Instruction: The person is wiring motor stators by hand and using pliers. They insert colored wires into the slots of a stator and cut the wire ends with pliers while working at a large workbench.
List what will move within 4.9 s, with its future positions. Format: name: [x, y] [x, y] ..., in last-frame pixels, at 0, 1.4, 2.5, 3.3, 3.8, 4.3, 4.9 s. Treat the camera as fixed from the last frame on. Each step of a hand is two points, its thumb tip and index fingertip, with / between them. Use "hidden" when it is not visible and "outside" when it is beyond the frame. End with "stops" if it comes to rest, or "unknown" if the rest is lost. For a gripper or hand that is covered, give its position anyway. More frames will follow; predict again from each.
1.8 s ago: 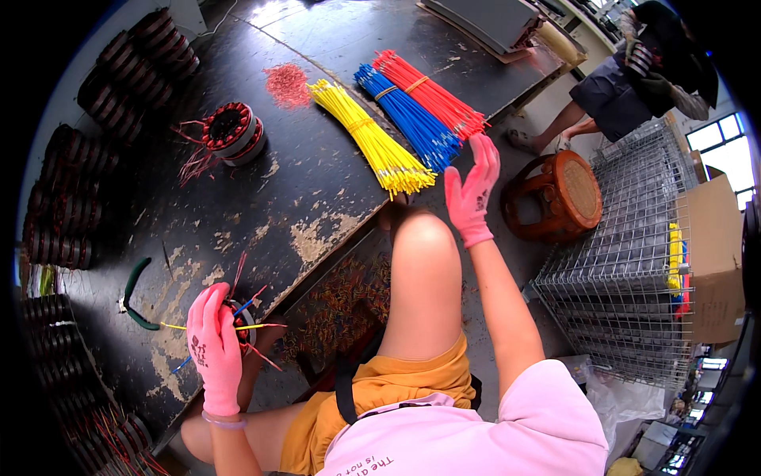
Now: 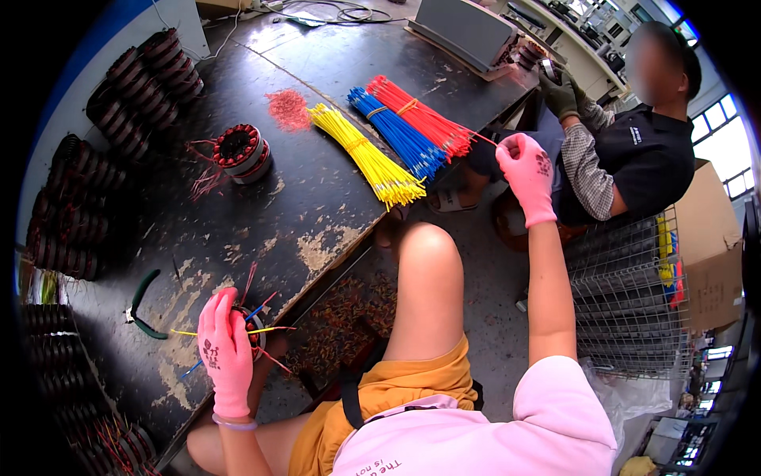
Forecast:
red insulated wire: [476, 134] [200, 363] [214, 352] stops
left hand: [235, 317]/[228, 292] [248, 310]/[242, 300] [263, 308]/[258, 300] stops
right hand: [494, 147]/[499, 148] [259, 295]/[250, 289] [274, 304]/[274, 304] [271, 292]/[267, 285] [263, 290]/[273, 297] [280, 300]/[288, 309] [270, 295]/[279, 304]

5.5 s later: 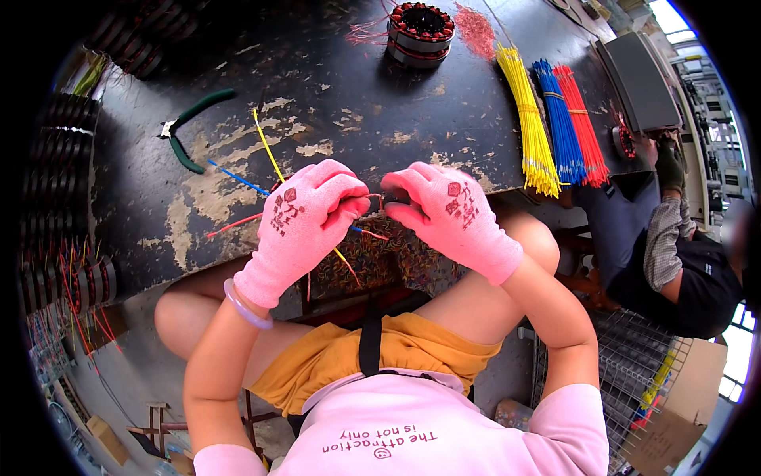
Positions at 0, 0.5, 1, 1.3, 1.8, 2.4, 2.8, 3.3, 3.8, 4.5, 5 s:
motor stator with colored leads: [309, 212] [307, 213] [305, 210] [298, 211] [311, 208] [291, 192] [268, 168] [269, 169] stops
red insulated wire: [258, 217] [257, 217] [252, 221] [284, 216] [323, 190] [294, 182] [270, 161] [268, 163] [268, 174] [265, 180] [265, 194]
green-handled cutting pliers: [182, 127] [182, 127] [182, 127] [182, 127] [174, 132] [292, 58] [389, 180] [371, 178] [391, 183] [381, 171] [382, 191]
left hand: [355, 204]/[356, 195] [355, 204]/[355, 197] [342, 203]/[344, 186] [293, 260]/[305, 174] [326, 243]/[306, 167] [303, 226]/[285, 147] [263, 208]/[275, 127] [261, 209]/[274, 127] [283, 213]/[265, 131] [283, 211]/[261, 134] [291, 206]/[255, 133]
right hand: [382, 207]/[387, 201] [384, 194]/[393, 192] [359, 193]/[373, 185] [356, 189]/[374, 192] [193, 158]/[228, 88] [336, 65]/[308, 88] [396, 197]/[381, 208] [371, 185]/[368, 206] [393, 192]/[382, 211] [385, 173]/[375, 198] [386, 197]/[376, 220]

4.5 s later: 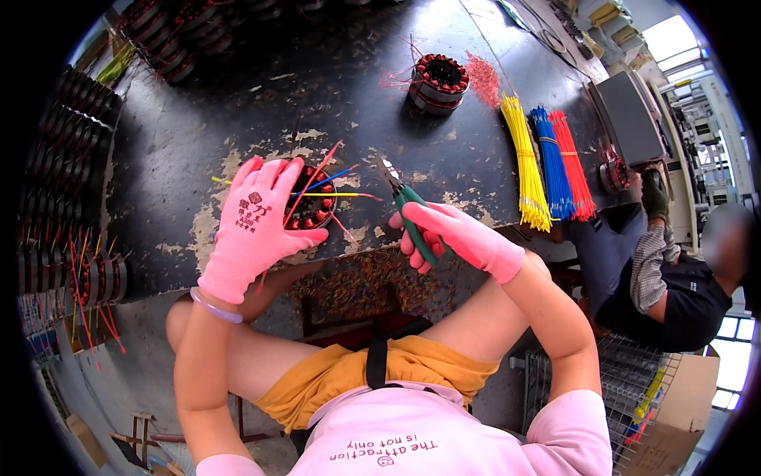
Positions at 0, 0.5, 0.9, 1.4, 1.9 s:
red insulated wire: [296, 202] [296, 215] stops
green-handled cutting pliers: [408, 205] [409, 222] [392, 208] [398, 224] [385, 208]
left hand: [310, 233]/[297, 160] [318, 229]/[291, 158] [322, 228]/[292, 158] [329, 211]/[268, 177] [328, 211]/[271, 179]
right hand: [408, 207]/[394, 229] [409, 228]/[394, 248] [389, 209]/[379, 233] [405, 219]/[382, 249] [382, 202]/[373, 233]

